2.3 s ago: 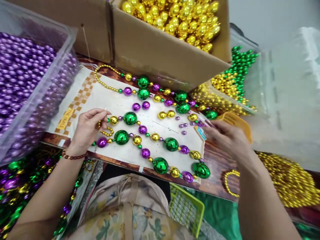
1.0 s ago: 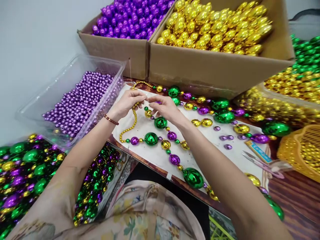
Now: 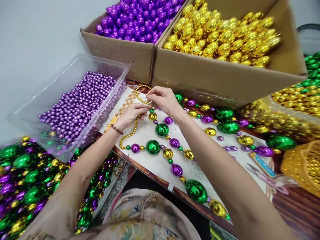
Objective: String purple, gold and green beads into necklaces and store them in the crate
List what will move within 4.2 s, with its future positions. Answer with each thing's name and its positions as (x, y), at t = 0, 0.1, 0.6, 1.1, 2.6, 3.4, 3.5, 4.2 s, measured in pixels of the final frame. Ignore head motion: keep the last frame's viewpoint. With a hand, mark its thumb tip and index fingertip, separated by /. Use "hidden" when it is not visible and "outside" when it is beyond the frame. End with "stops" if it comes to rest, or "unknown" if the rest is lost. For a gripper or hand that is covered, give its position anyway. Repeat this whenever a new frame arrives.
purple, gold and green bead necklace: (173, 152) (173, 151) (173, 150) (171, 149) (169, 152) (172, 151) (172, 151) (180, 163)
left hand: (151, 110)/(150, 111) (152, 109)/(150, 111) (151, 111)/(150, 115) (143, 109)/(140, 115) (145, 111)/(144, 112) (148, 108)/(148, 109) (146, 106)/(146, 107) (157, 95)/(157, 98)
right hand: (147, 98)/(147, 98) (146, 100)/(146, 100) (145, 86)/(146, 87) (149, 106)/(150, 111) (148, 123)/(147, 126) (148, 111)/(149, 113) (150, 110)/(151, 113) (186, 112)/(177, 120)

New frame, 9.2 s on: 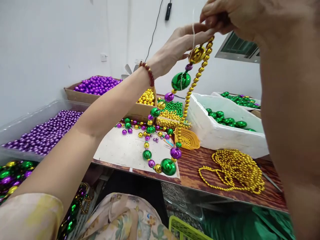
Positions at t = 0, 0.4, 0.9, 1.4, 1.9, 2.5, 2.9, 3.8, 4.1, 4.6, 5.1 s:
purple, gold and green bead necklace: (173, 103) (167, 125) (156, 141) (146, 147) (148, 146) (150, 147) (150, 147) (148, 147) stops
left hand: (215, 31)/(210, 38) (189, 75)/(190, 75) (162, 123)/(160, 122) (150, 130)/(148, 131) (151, 131)/(148, 132) (153, 139)/(151, 139) (151, 142)/(148, 143) (145, 147)/(144, 147) (144, 144)/(141, 145) stops
right hand: (198, 15)/(198, 17) (183, 65)/(182, 68) (156, 117)/(158, 119) (149, 123)/(150, 125) (153, 139)/(150, 141) (152, 142)/(148, 142) (147, 148)/(144, 150) (153, 140)/(152, 142) (146, 136)/(142, 137) (150, 142)/(150, 145) (149, 146)/(149, 150)

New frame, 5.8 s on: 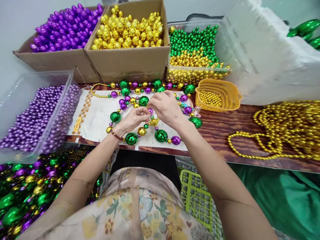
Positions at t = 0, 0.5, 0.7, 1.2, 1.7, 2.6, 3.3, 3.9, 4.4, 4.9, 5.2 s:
left hand: (153, 117)/(149, 115) (148, 113)/(143, 114) (148, 116)/(143, 115) (147, 113)/(141, 116) (143, 110)/(140, 112) (147, 112)/(141, 112) (143, 113)/(139, 113) (144, 118)/(138, 117) (141, 112)/(138, 115) (138, 108)/(135, 110) (137, 106)/(133, 109)
right hand: (149, 103)/(147, 108) (152, 113)/(150, 117) (151, 123)/(148, 126) (145, 116)/(143, 116) (152, 111)/(151, 113) (173, 110)/(176, 111) (143, 107)/(140, 109) (146, 120)/(145, 124) (141, 114)/(140, 115) (155, 112)/(154, 113) (161, 113)/(162, 115)

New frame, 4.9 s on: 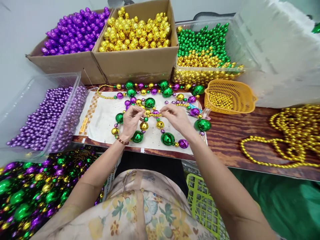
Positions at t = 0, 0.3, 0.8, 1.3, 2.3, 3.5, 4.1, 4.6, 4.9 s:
pink-handled scissors: (205, 113) (205, 113) (205, 113) (205, 113) (203, 110) (198, 111) (162, 122) stops
left hand: (145, 110)/(141, 112) (144, 108)/(140, 111) (156, 116)/(150, 117) (151, 112)/(145, 113) (151, 111)/(143, 113) (150, 109)/(145, 111) (154, 110)/(150, 112) stops
right hand: (162, 114)/(161, 115) (169, 115)/(170, 118) (162, 112)/(162, 113) (170, 110)/(169, 113) (197, 107)/(195, 105) (198, 111)/(195, 107) (159, 123)/(156, 124) stops

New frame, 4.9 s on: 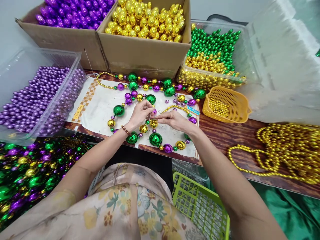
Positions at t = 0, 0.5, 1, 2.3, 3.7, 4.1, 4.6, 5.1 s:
pink-handled scissors: (161, 119) (183, 115) (204, 125) hidden (205, 121) stops
blue lighter: (194, 111) (194, 111) (194, 111) (197, 111) (136, 106) (132, 107) (132, 110) hidden
left hand: (154, 108)/(151, 109) (150, 104)/(145, 105) (138, 148)/(133, 149) unknown
right hand: (157, 122)/(152, 120) (176, 119)/(173, 116) (201, 122)/(201, 120) (195, 111)/(194, 112) (132, 98)/(140, 109) (127, 101)/(137, 109) (129, 105)/(136, 111) (127, 107)/(136, 111)

